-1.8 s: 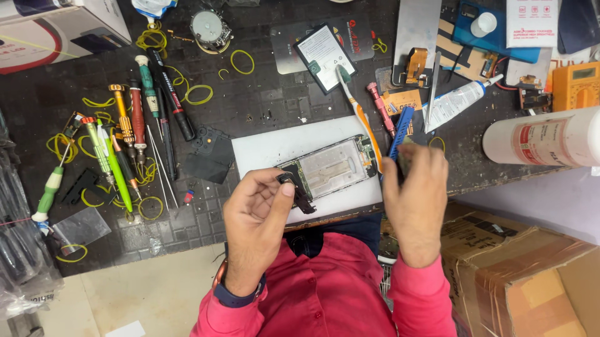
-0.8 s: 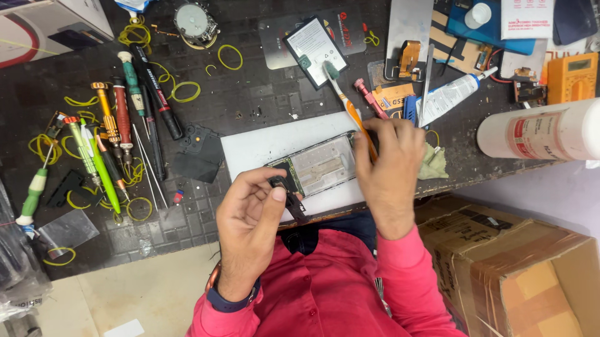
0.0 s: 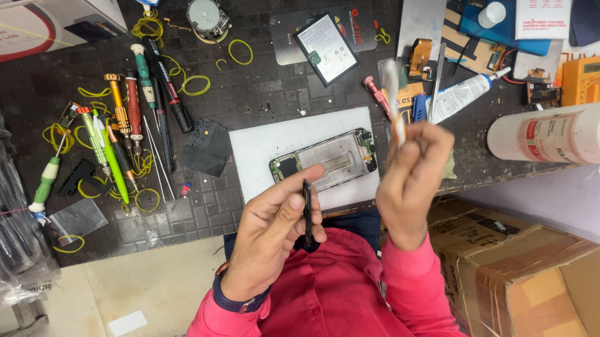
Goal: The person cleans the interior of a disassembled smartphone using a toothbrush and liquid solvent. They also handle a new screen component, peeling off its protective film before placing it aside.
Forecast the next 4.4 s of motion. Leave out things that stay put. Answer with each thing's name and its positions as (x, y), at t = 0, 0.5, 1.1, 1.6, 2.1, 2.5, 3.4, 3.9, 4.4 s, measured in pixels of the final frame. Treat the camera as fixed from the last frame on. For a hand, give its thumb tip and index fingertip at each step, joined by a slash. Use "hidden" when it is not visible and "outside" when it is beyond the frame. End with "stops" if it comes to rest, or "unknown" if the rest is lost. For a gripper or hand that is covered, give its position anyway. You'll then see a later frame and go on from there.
small black plastic phone part: (307, 214) (320, 224) (324, 227) (319, 228) (312, 236) (317, 221) hidden hidden hidden
orange and white toothbrush: (399, 131) (356, 213) (357, 220) (353, 235) (353, 242) (372, 230) (328, 243) (332, 252) (330, 260)
large white solvent bottle: (549, 135) (549, 135) (549, 135) (549, 135) (549, 135) (549, 135) (549, 135) (564, 140) (517, 104)
left hand: (296, 198)/(318, 173) (310, 207)/(330, 188) (312, 211)/(331, 195) (312, 218)/(330, 203) (298, 221)/(317, 206) (301, 214)/(318, 203) (334, 206)/(344, 233) (340, 212)/(343, 242) (339, 216)/(342, 246)
right hand: (404, 141)/(405, 134) (358, 208)/(350, 205) (359, 216)/(348, 213) (356, 231)/(348, 228) (362, 238)/(344, 233) (377, 240)/(356, 237) (536, 162)/outside (479, 155)/outside (448, 150)/(448, 137)

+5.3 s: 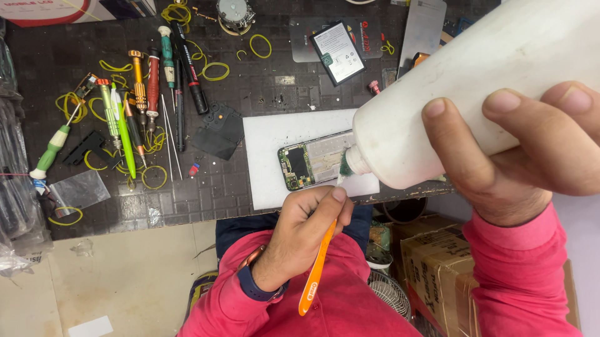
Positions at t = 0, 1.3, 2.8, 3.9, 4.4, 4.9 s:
large white solvent bottle: (483, 92) (484, 93) (488, 87) (520, 66) (535, 55) (485, 85)
right hand: (452, 116)/(427, 124) (441, 124)/(429, 131) (432, 134)/(415, 107) (491, 93)/(541, 46) (513, 93)/(585, 34) (458, 106)/(430, 107)

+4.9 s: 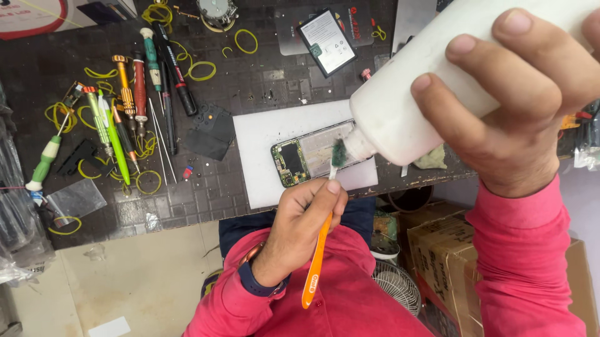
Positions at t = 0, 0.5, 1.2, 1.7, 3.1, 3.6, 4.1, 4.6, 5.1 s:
small black plastic phone part: hidden hidden hidden hidden hidden (322, 189) (315, 174) (339, 186) (319, 169)
orange and white toothbrush: (324, 227) (326, 227) (327, 226) (327, 227) (327, 210) (357, 203) (379, 197) (362, 195) (361, 191)
large white solvent bottle: (473, 70) (465, 73) (463, 75) (468, 75) (557, 120) stops
left hand: (333, 183)/(338, 216) (336, 182)/(341, 215) (337, 181)/(342, 214) (335, 182)/(342, 214) (322, 170)/(333, 196) (344, 179)/(344, 178) (313, 169)/(322, 138) (332, 180)/(340, 154) (312, 165)/(319, 139)
right hand: (449, 94)/(417, 98) (450, 96)/(408, 109) (447, 97)/(414, 102) (426, 107)/(398, 112) (517, 146)/(567, 168) (355, 215)/(358, 193) (378, 206)/(388, 184) (359, 200)/(367, 183) (361, 199)/(366, 179)

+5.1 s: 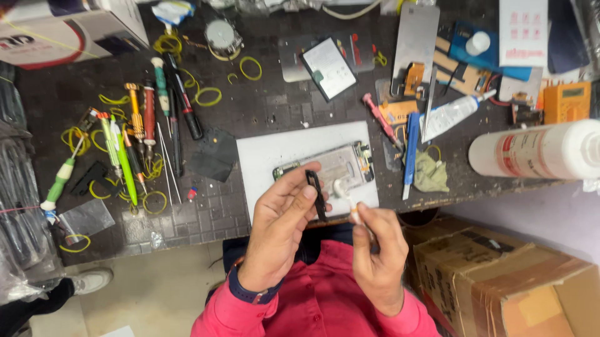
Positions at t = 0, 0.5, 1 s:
small black plastic phone part: (317, 196) (320, 201) (323, 206)
left hand: (310, 192)/(318, 167) (314, 198)/(321, 178) (318, 202)/(325, 182)
right hand: (358, 225)/(362, 206) (357, 230)/(361, 215) (351, 231)/(352, 215)

